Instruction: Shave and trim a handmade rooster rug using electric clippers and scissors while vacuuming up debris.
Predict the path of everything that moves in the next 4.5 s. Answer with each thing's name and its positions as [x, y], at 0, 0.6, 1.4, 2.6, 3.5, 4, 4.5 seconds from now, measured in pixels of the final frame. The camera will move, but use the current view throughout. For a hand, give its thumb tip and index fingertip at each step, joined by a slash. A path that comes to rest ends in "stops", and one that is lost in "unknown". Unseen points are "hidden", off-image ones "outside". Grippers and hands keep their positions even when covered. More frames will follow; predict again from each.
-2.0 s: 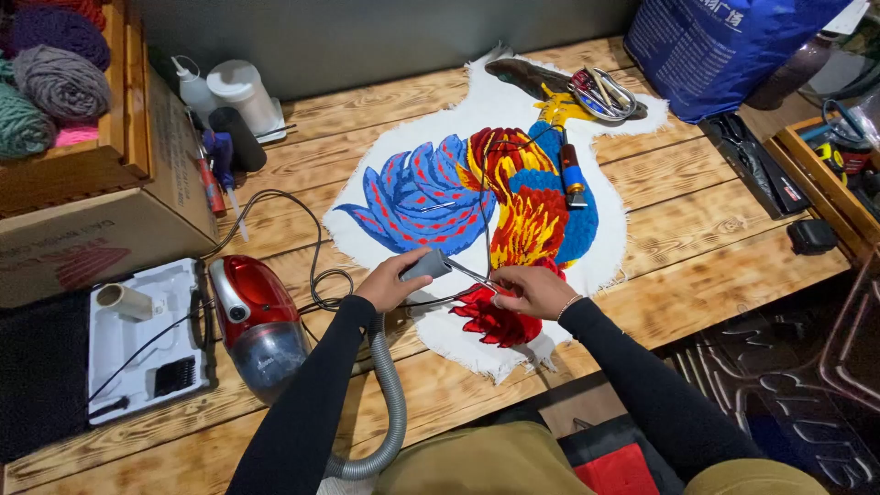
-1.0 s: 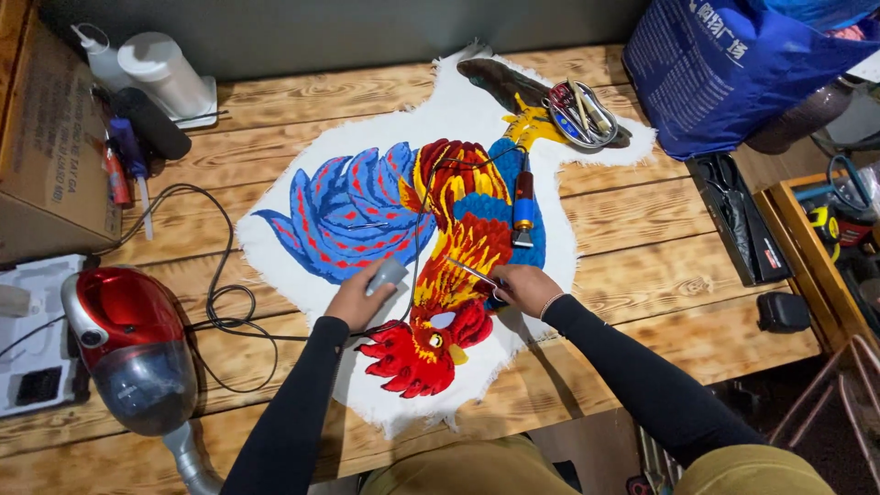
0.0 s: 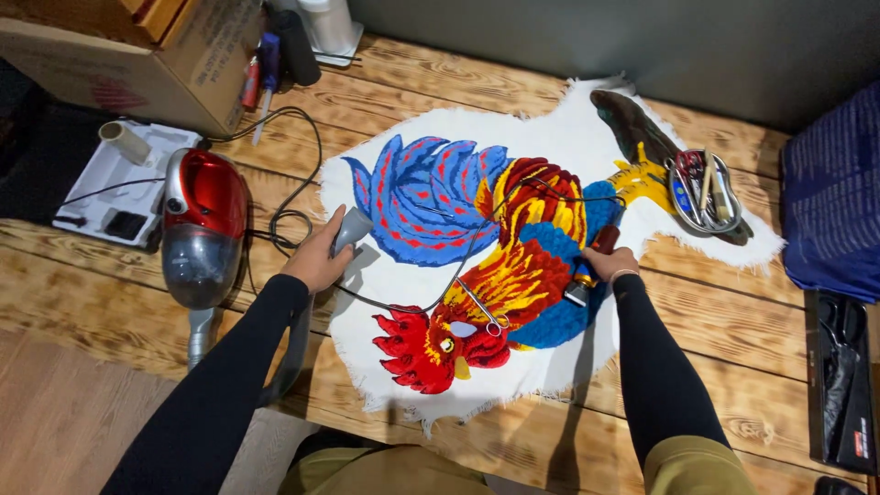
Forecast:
grey vacuum hose nozzle: [352, 230] [423, 175] [470, 211] [461, 212] stops
blue and dark red electric clippers: [593, 264] [633, 226] [523, 221] [514, 221] [508, 215] stops
left hand: [351, 249]/[340, 205] [420, 195]/[415, 148] [461, 226]/[463, 207] [452, 231]/[457, 206] stops
right hand: [586, 251]/[609, 261] [679, 221]/[646, 226] [508, 260]/[532, 241] [492, 260]/[520, 241] [486, 257]/[514, 236] stops

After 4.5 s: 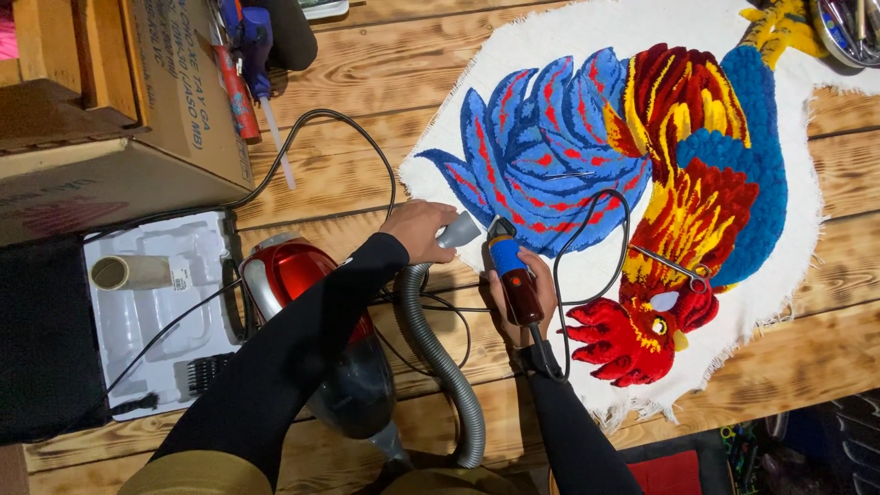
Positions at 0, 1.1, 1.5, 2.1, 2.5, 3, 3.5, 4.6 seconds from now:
blue and dark red electric clippers: [512, 269] [506, 266] [502, 262] stops
right hand: [491, 276]/[520, 253] [484, 272]/[513, 250] [480, 267]/[508, 244] stops

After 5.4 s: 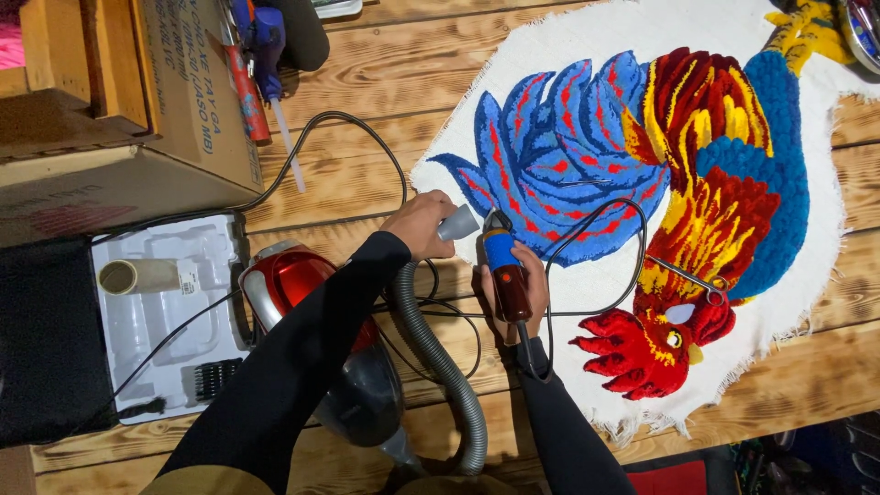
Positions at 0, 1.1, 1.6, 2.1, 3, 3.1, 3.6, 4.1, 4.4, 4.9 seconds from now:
grey vacuum hose nozzle: [458, 224] [454, 220] [453, 219] [451, 219] [453, 218] [453, 217] [464, 221] [473, 219] [489, 246] [427, 207]
blue and dark red electric clippers: [505, 264] [501, 257] [496, 254] [497, 258] [496, 252] [500, 258] [555, 264] [589, 219] [572, 209] [578, 211]
left hand: [448, 246]/[453, 215] [446, 245]/[451, 215] [444, 246]/[450, 213] [444, 244]/[449, 215] [444, 243]/[449, 217] [447, 242]/[449, 215] [450, 243]/[464, 211] [469, 243]/[464, 196] [480, 262]/[487, 233] [426, 229]/[417, 193]
right hand: [483, 271]/[514, 248] [478, 264]/[509, 242] [473, 258]/[504, 237] [473, 263]/[505, 244] [473, 258]/[506, 240] [476, 264]/[508, 245] [530, 266]/[571, 249] [579, 224]/[609, 207] [567, 213]/[589, 195] [575, 214]/[593, 198]

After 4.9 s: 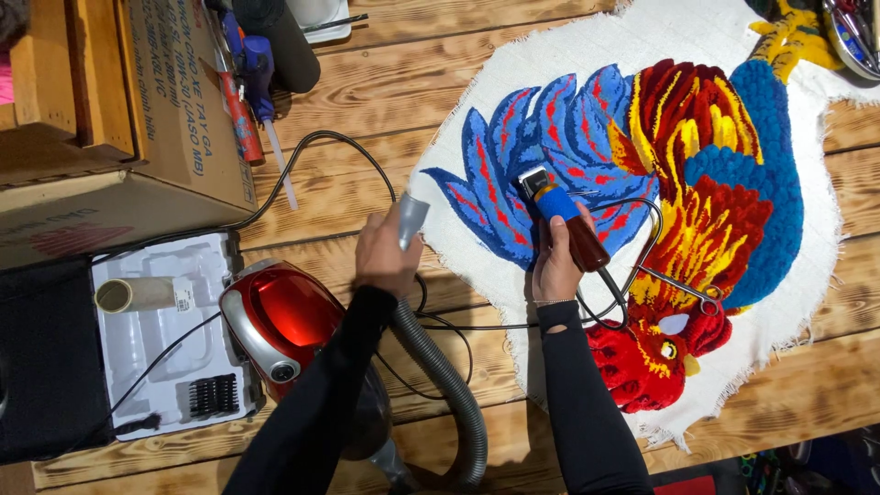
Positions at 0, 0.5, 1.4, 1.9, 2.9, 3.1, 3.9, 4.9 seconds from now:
grey vacuum hose nozzle: [411, 219] [469, 253] [437, 230] [381, 220] [425, 225] [433, 228] [427, 226] [426, 226]
blue and dark red electric clippers: [562, 217] [558, 216] [556, 216] [555, 215] [479, 271] [474, 275] [467, 266] [462, 263]
left hand: [411, 241]/[402, 205] [468, 271]/[455, 254] [435, 251]/[421, 222] [388, 241]/[366, 207] [421, 246]/[419, 222] [431, 252]/[433, 214] [425, 250]/[425, 214] [424, 251]/[421, 213]
right hand: [559, 221]/[578, 204] [555, 220]/[573, 204] [554, 221]/[571, 204] [554, 220]/[571, 202] [470, 288]/[486, 257] [472, 292]/[478, 262] [465, 282]/[471, 255] [458, 279]/[467, 254]

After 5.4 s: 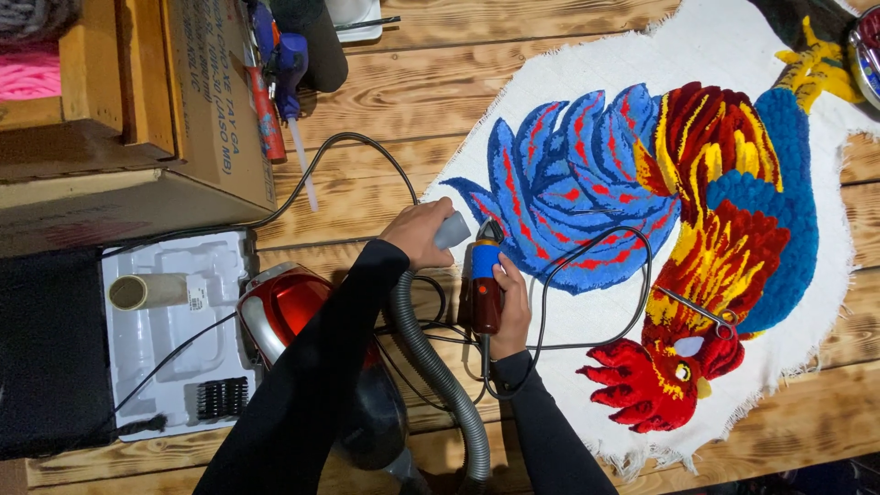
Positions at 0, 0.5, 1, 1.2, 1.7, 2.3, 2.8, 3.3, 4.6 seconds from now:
blue and dark red electric clippers: [487, 275] [482, 265] [481, 271] [481, 267] [482, 270] [481, 259] stops
right hand: [480, 290]/[493, 270] [477, 280]/[488, 259] [471, 285]/[491, 264] [474, 281]/[490, 262] [469, 282]/[493, 266] [478, 269]/[492, 259] [470, 278]/[496, 260] [466, 271]/[494, 252] [469, 275]/[494, 260]

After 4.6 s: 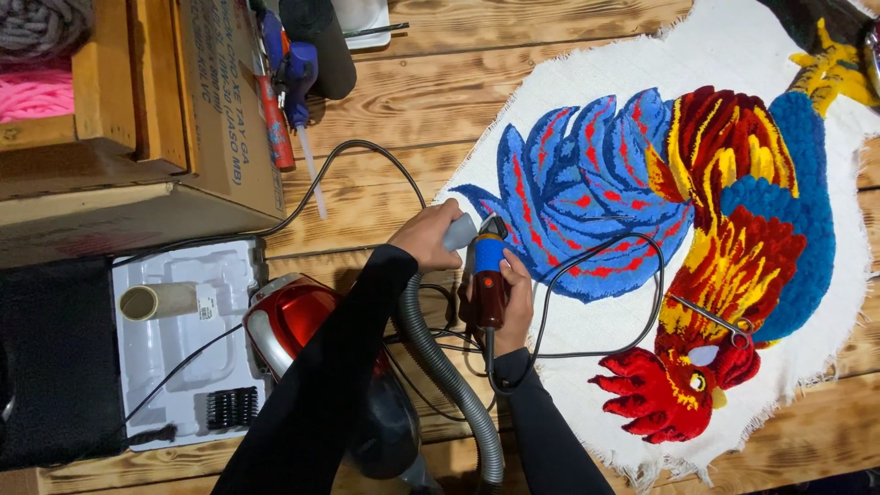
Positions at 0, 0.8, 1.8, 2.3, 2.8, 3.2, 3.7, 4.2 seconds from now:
blue and dark red electric clippers: [490, 269] [486, 255] stops
right hand: [475, 282]/[501, 268] [474, 269]/[500, 253] [472, 266]/[503, 249] [469, 259]/[500, 245] [471, 258]/[500, 245] [474, 263]/[502, 245] stops

